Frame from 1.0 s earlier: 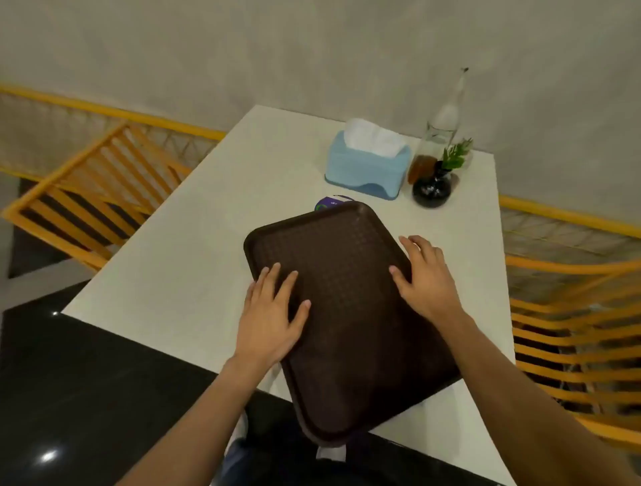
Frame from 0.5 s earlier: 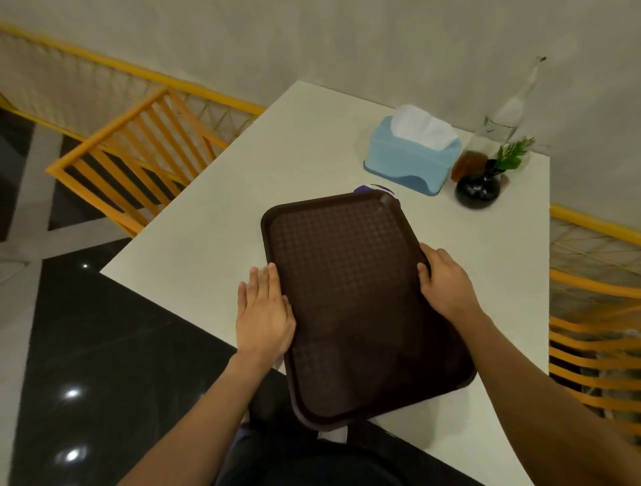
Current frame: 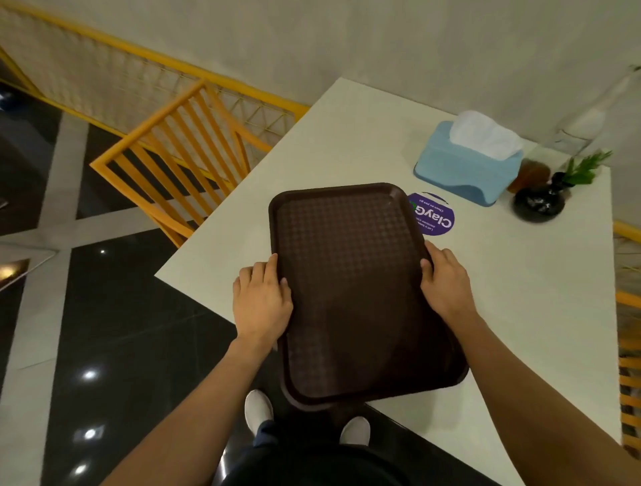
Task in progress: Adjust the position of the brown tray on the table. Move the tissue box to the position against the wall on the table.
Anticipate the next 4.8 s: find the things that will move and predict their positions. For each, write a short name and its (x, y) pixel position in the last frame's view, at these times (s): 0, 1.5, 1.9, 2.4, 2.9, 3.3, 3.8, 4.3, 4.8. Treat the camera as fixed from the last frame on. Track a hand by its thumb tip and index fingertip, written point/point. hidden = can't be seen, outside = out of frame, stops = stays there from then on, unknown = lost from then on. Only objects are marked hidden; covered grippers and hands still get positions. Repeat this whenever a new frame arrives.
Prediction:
brown plastic tray: (359, 291) (318, 221) (307, 227) (315, 219) (314, 217) (314, 219) (313, 215) (310, 215) (314, 202)
left hand: (283, 279)/(270, 259) (256, 185)/(255, 177) (240, 206)/(243, 182) (243, 206)/(249, 183) (239, 205)/(246, 187) (239, 205)/(246, 187) (240, 200)/(247, 182) (242, 193)/(247, 176) (335, 170)/(341, 145)
right hand: (422, 260)/(426, 242) (370, 225)/(390, 217) (343, 247)/(376, 234) (345, 253)/(381, 240) (339, 254)/(377, 239) (338, 257)/(377, 242) (336, 252)/(375, 238) (341, 247)/(383, 240) (416, 242)/(447, 235)

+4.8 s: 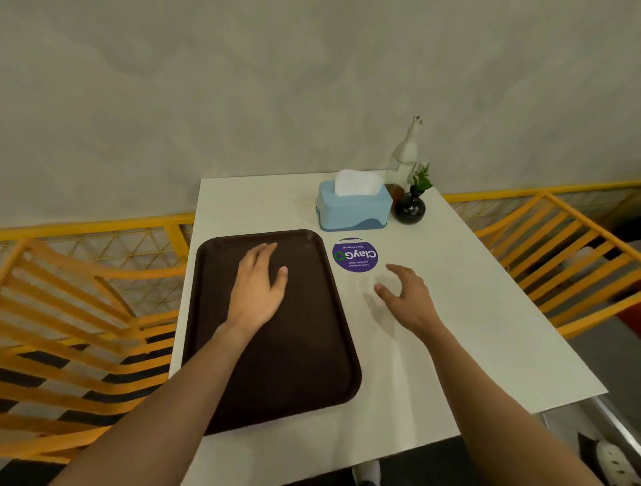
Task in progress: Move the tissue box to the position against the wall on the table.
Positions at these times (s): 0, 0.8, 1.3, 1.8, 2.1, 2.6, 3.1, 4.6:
light blue tissue box: (354, 203) (357, 202) (353, 202) (293, 189) (242, 187) (224, 184) (227, 179) (227, 173)
left hand: (284, 267)/(273, 243) (357, 219)/(313, 196) (349, 221)/(322, 203) (288, 210)/(259, 190) (234, 210)/(208, 187) (215, 204)/(193, 184) (219, 200)/(199, 180) (214, 197)/(192, 181)
right hand: (376, 284)/(388, 266) (372, 224)/(382, 199) (371, 221)/(379, 200) (316, 208)/(326, 187) (267, 206)/(281, 187) (244, 198)/(261, 182) (244, 188)/(258, 177) (247, 189)/(258, 172)

